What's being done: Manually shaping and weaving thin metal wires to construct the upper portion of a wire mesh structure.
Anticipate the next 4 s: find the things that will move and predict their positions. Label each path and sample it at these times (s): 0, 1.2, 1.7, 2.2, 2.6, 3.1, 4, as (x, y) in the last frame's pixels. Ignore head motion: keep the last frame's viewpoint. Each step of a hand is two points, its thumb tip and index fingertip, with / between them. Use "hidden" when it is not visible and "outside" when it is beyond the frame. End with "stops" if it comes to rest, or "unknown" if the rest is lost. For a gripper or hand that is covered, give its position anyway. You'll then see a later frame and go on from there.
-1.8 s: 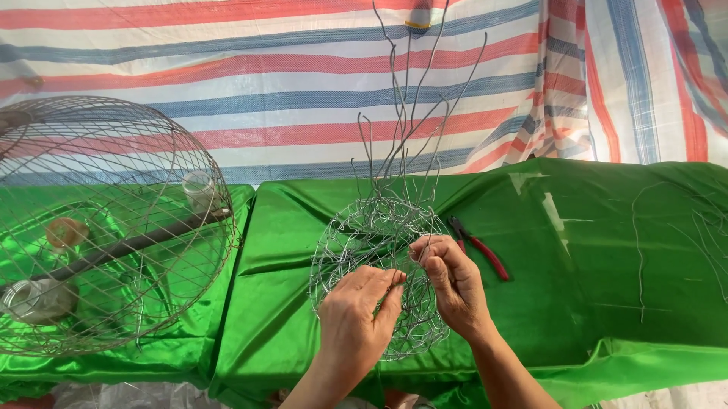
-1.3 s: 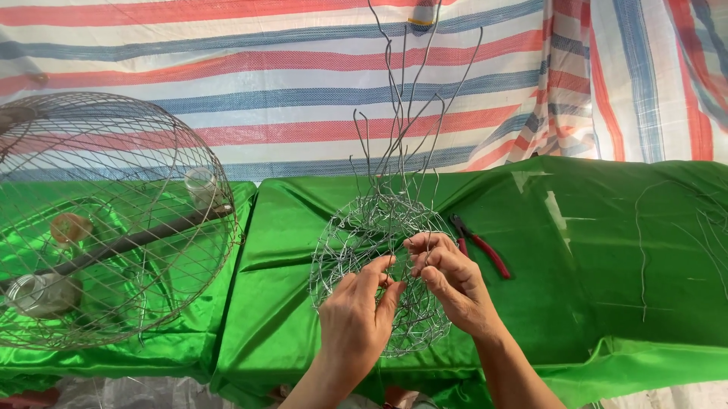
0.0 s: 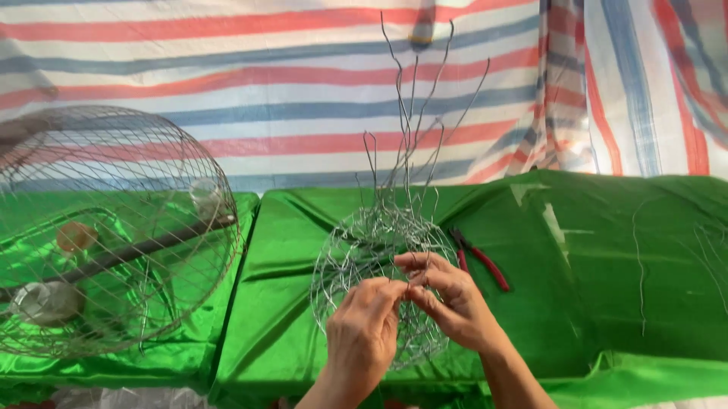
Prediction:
silver wire mesh cage frame: (384, 281) (383, 279) (383, 280) (384, 281) (386, 282) (391, 281) (396, 306)
left hand: (401, 298)/(403, 288) (411, 303)/(400, 295) (406, 299)/(398, 298) (401, 300)/(396, 292) (406, 320)/(383, 294) (352, 346)/(309, 297) (308, 345)/(290, 290)
right hand: (412, 292)/(402, 295) (427, 302)/(403, 288) (415, 296)/(412, 290) (420, 308)/(419, 307) (464, 284)/(464, 248) (469, 282)/(461, 261) (482, 366)/(482, 299)

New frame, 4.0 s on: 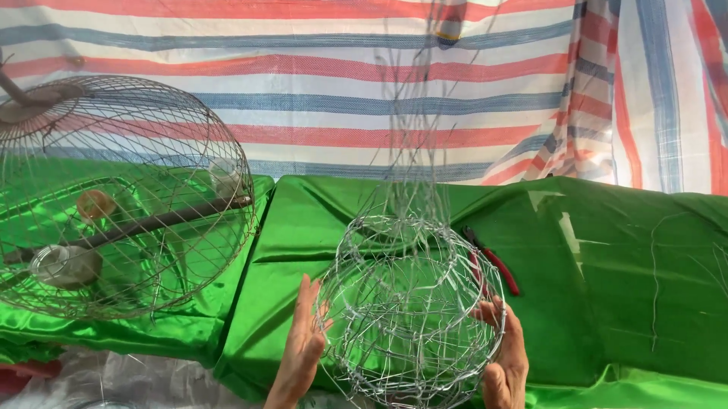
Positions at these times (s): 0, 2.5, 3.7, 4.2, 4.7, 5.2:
silver wire mesh cage frame: (409, 301) (407, 282) (417, 288) (415, 293) (417, 293) (417, 286)
left hand: (320, 332)/(303, 276) (364, 364)/(312, 291) (367, 347)/(324, 284) (367, 349)/(325, 288) (371, 350)/(325, 290) (379, 352)/(326, 294)
right hand: (493, 368)/(496, 302) (484, 342)/(492, 290) (493, 339)/(496, 288) (493, 346)/(498, 291) (495, 344)/(498, 291) (497, 341)/(500, 288)

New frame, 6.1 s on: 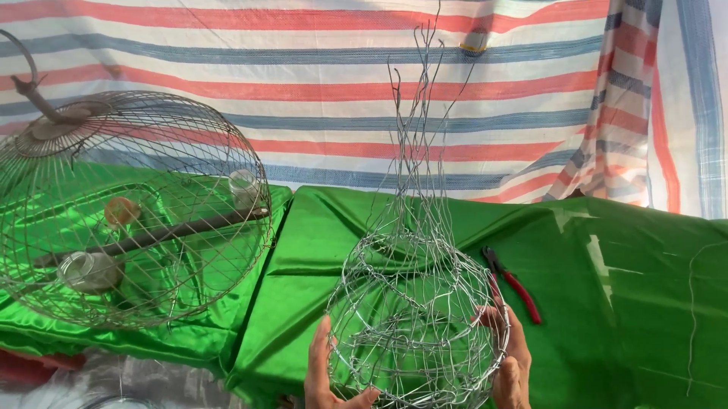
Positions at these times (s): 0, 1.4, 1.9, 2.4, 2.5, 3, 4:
silver wire mesh cage frame: (415, 315) (428, 321) (424, 313) (431, 319) (432, 322) (439, 327) (452, 331)
left hand: (381, 395)/(323, 328) (402, 403)/(351, 338) outside/(358, 351) (368, 365)/(356, 350) (369, 361)/(356, 345) (445, 374)/(419, 305) (452, 376)/(436, 311)
right hand: (514, 361)/(496, 303) (464, 337)/(488, 308) (468, 321)/(475, 299) (478, 340)/(487, 333) (480, 344)/(488, 336) (495, 356)/(495, 342) (482, 368)/(499, 349)

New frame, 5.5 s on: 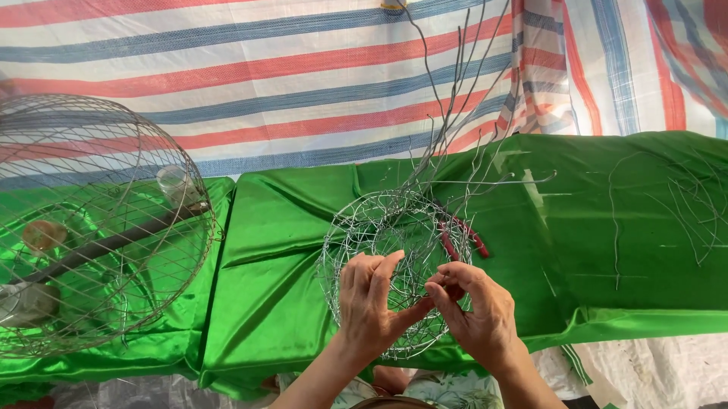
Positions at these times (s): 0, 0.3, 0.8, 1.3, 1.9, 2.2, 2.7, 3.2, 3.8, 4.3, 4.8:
left hand: (436, 296)/(401, 257) (437, 298)/(402, 256) (429, 316)/(395, 257) (344, 275)/(323, 237) (382, 335)/(354, 276) (393, 366)/(381, 320) (400, 379)/(403, 353) (412, 384)/(407, 343) (393, 293)/(382, 273) (388, 277)/(386, 271) (392, 278)/(391, 264)
right hand: (430, 289)/(440, 273) (436, 283)/(437, 265) (455, 288)/(473, 263) (464, 294)/(482, 256) (478, 260)/(470, 227) (466, 229)/(447, 191) (444, 193)/(419, 189) (490, 252)/(489, 245) (422, 285)/(424, 268) (429, 283)/(420, 271) (421, 287)/(421, 271)

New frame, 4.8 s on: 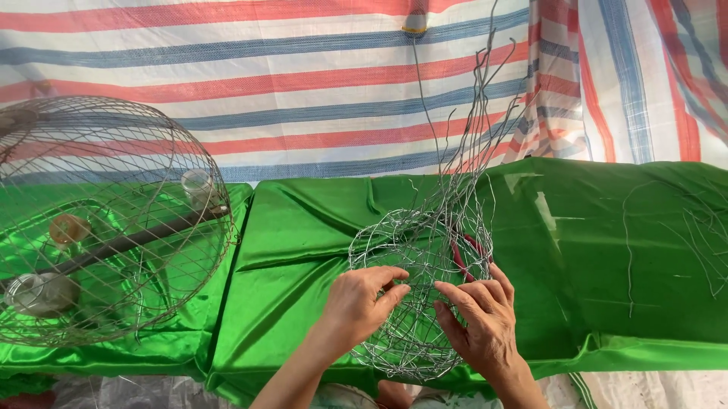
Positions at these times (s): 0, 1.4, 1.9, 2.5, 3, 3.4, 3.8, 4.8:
left hand: (408, 289)/(407, 275) (407, 277)/(405, 231) (438, 269)/(418, 216) (423, 247)/(414, 205) (421, 243)/(414, 215) (422, 244)/(413, 213) (424, 244)/(413, 212) (421, 239)/(409, 208)
right hand: (436, 299)/(437, 283) (440, 290)/(436, 283) (440, 292)/(437, 283) (440, 293)/(437, 282) (421, 285)/(433, 268) (430, 266)/(435, 244) (438, 263)/(432, 242) (443, 255)/(435, 252)

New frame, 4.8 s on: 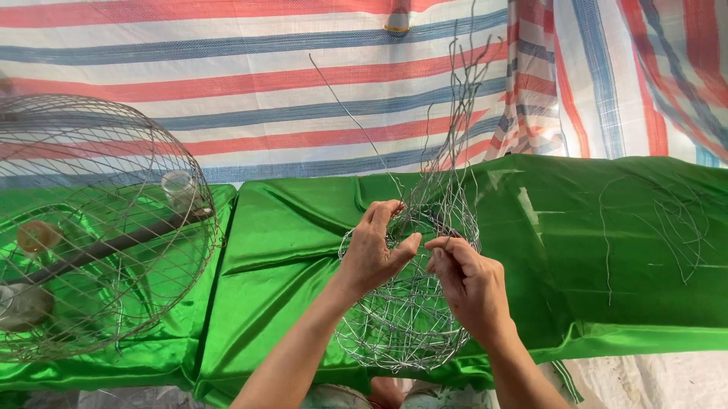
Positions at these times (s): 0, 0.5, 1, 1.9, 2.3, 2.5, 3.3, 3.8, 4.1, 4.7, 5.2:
left hand: (415, 238)/(401, 207) (419, 240)/(406, 210) (419, 239)/(405, 209) (422, 243)/(402, 206) (420, 243)/(403, 210) (421, 241)/(404, 212) (423, 263)/(402, 203) (428, 273)/(403, 204) (430, 269)/(403, 207) (436, 263)/(409, 206) (430, 241)/(407, 196)
right hand: (437, 254)/(429, 250) (451, 233)/(440, 267) (448, 237)/(449, 276) (445, 265)/(442, 211) (429, 250)/(431, 236) (430, 246)/(435, 233) (432, 269)/(436, 258) (434, 257)/(441, 239) (438, 228)/(441, 214) (451, 207)/(450, 183) (449, 208)/(451, 176)

